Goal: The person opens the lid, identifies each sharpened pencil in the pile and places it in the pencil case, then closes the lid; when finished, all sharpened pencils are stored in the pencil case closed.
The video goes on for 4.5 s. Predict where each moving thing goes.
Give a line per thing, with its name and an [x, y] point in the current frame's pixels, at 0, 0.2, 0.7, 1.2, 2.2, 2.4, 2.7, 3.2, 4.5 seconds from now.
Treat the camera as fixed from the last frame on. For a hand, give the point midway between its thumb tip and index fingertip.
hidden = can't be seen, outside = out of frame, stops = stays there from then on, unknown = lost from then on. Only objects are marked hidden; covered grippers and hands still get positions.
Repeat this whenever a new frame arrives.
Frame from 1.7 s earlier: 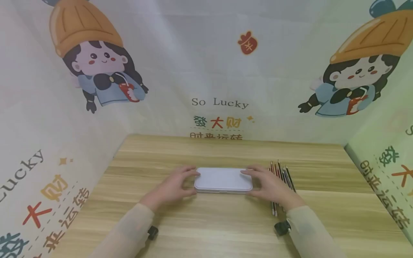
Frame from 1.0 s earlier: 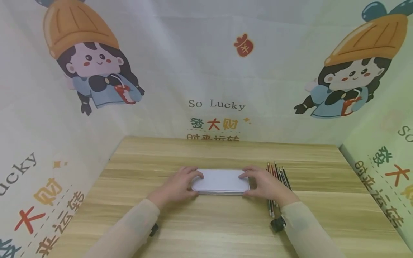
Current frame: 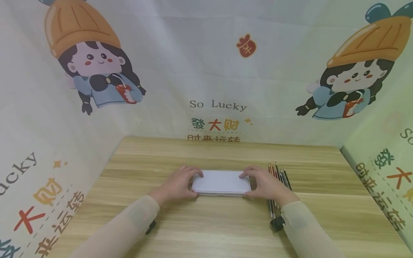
white hinged pencil case: [221, 183] [221, 183] [221, 183] [221, 183] [221, 184] [220, 183] [221, 183] [221, 180] [221, 174]
right hand: [235, 183] [235, 183] [235, 183] [234, 182] [234, 178] [235, 174] [236, 169] [239, 158] [236, 156]

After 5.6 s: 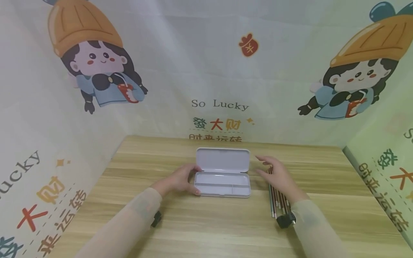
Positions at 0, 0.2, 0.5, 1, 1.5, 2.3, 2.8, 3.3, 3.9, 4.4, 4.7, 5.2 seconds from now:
dark sharpened pencil: hidden hidden hidden [294, 191] [294, 191] [296, 190] [296, 183] [289, 182] [273, 183] [260, 181] [251, 181] [234, 178]
right hand: [248, 160] [255, 162] [265, 166] [278, 173] [280, 179] [282, 182] [283, 178] [276, 177] [260, 178] [248, 179] [240, 179] [226, 176]

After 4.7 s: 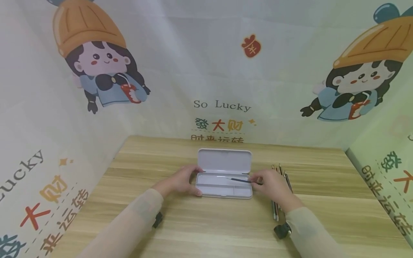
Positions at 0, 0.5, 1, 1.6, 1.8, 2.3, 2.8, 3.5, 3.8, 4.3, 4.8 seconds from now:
dark sharpened pencil: [253, 182] [236, 179] [228, 180] [225, 181] [225, 183] stops
right hand: [242, 180] [227, 177] [220, 177] [217, 178] [218, 178] [224, 177] [239, 176] [255, 176] [263, 177] [275, 180] [279, 183]

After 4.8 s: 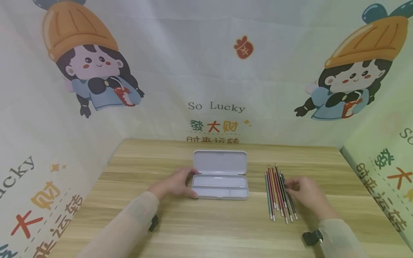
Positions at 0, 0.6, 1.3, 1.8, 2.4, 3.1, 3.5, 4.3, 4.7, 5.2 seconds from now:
blue sharpened pencil: [290, 196] [292, 194] [293, 192] [291, 188] [276, 185] [257, 183] [246, 182] [226, 180] [220, 181] [219, 183]
right hand: [275, 183] [277, 183] [278, 182] [274, 181] [262, 182] [246, 181] [238, 179] [219, 177] [214, 178] [211, 178]

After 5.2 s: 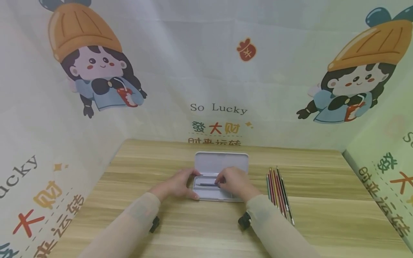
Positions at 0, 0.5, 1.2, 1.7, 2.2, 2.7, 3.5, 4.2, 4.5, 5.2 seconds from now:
right hand: [212, 180] [216, 178] [236, 178] [247, 177] [261, 180] [269, 184] [274, 187] [276, 186] [278, 187] [270, 183]

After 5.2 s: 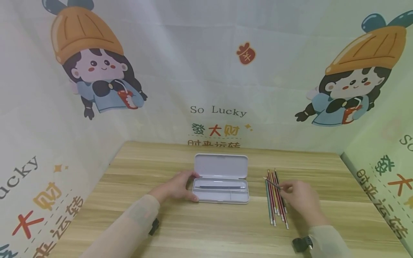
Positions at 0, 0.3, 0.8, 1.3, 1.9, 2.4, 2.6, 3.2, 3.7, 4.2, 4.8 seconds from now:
black sharpened pencil: [285, 190] [274, 191] [262, 189] [249, 188] [235, 185] [227, 183] [223, 182] [221, 185] stops
right hand: [269, 185] [261, 185] [249, 185] [237, 184] [224, 182] [217, 180] [213, 180] [211, 181] [219, 181] [234, 180] [245, 180]

